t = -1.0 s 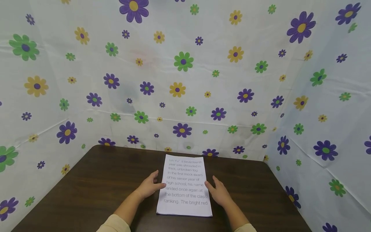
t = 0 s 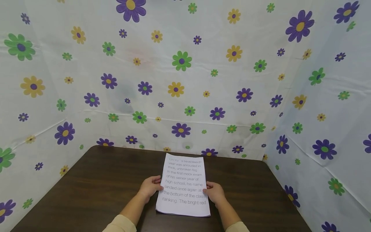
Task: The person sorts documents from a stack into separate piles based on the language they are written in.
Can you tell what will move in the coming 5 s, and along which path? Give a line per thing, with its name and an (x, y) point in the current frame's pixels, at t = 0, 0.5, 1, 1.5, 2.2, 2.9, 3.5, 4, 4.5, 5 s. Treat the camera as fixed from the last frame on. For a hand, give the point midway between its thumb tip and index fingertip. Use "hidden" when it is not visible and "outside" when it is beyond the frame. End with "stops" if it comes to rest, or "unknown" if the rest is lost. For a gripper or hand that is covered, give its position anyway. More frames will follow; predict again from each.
white sheet with English text: (184, 183) (184, 182) (184, 178) (183, 171) (185, 164) (190, 159) (206, 159) (215, 160) (224, 161) (231, 164)
left hand: (160, 185) (160, 184) (160, 185) (158, 181) (159, 171) (165, 166) (179, 165) (189, 166) (198, 168) (206, 170)
right hand: (206, 189) (206, 188) (206, 185) (206, 180) (208, 172) (216, 167) (232, 168) (242, 170) (251, 171) (258, 173)

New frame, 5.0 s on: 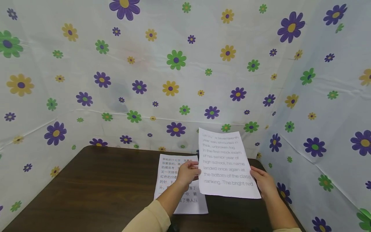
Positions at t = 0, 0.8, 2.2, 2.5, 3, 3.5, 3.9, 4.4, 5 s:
white sheet with English text: (225, 162) (233, 168) (231, 183) (230, 184) stops
left hand: (200, 169) (209, 175) (209, 189) (209, 190) (208, 192) (210, 192) (210, 190) (210, 188) (201, 179)
right hand: (251, 171) (260, 177) (256, 189) (256, 190) (254, 191) (254, 189) (255, 188) (257, 186) (251, 178)

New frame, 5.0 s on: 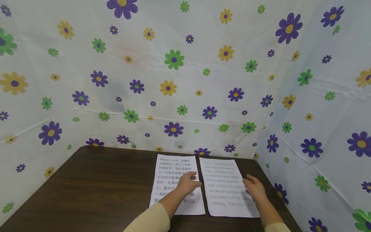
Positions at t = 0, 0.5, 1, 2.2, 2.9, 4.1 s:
left hand: (199, 180) (178, 171) (168, 166) (149, 167) (149, 176) (151, 185)
right hand: (248, 179) (236, 174) (227, 172) (209, 173) (203, 179) (199, 183)

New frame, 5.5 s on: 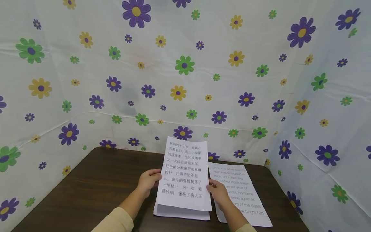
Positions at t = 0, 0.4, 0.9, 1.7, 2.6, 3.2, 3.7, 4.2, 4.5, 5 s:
white sheet with Chinese text: (185, 172) (184, 168) (174, 166) (158, 164) (141, 167) (135, 169) (133, 174) (131, 180) stops
left hand: (161, 175) (158, 170) (148, 169) (131, 168) (113, 170) (107, 171) (106, 173) (105, 178) (104, 181) (101, 180)
right hand: (208, 185) (207, 180) (199, 177) (182, 174) (166, 177) (158, 179) (155, 183) (152, 187) stops

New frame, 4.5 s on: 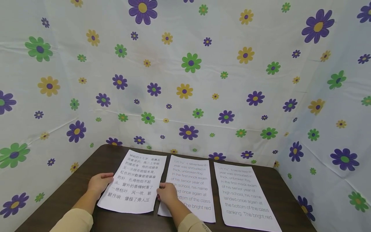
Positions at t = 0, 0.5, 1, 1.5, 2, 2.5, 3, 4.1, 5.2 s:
left hand: (109, 179) (107, 177) (109, 172) (133, 170) (147, 171) (155, 175) (160, 175) (163, 182) (164, 187)

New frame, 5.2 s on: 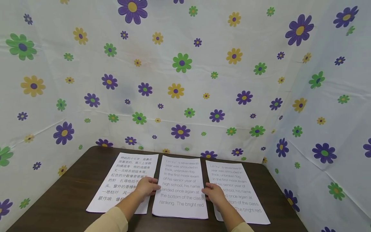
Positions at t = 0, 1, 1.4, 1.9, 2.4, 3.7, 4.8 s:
white sheet with English text: (181, 186) (180, 184) (181, 186) (181, 184) (179, 180) (184, 168) (206, 171)
left hand: (157, 187) (155, 185) (156, 186) (157, 187) (154, 181) (159, 173) (181, 174)
right hand: (204, 189) (204, 189) (204, 189) (204, 189) (204, 188) (209, 178) (231, 181)

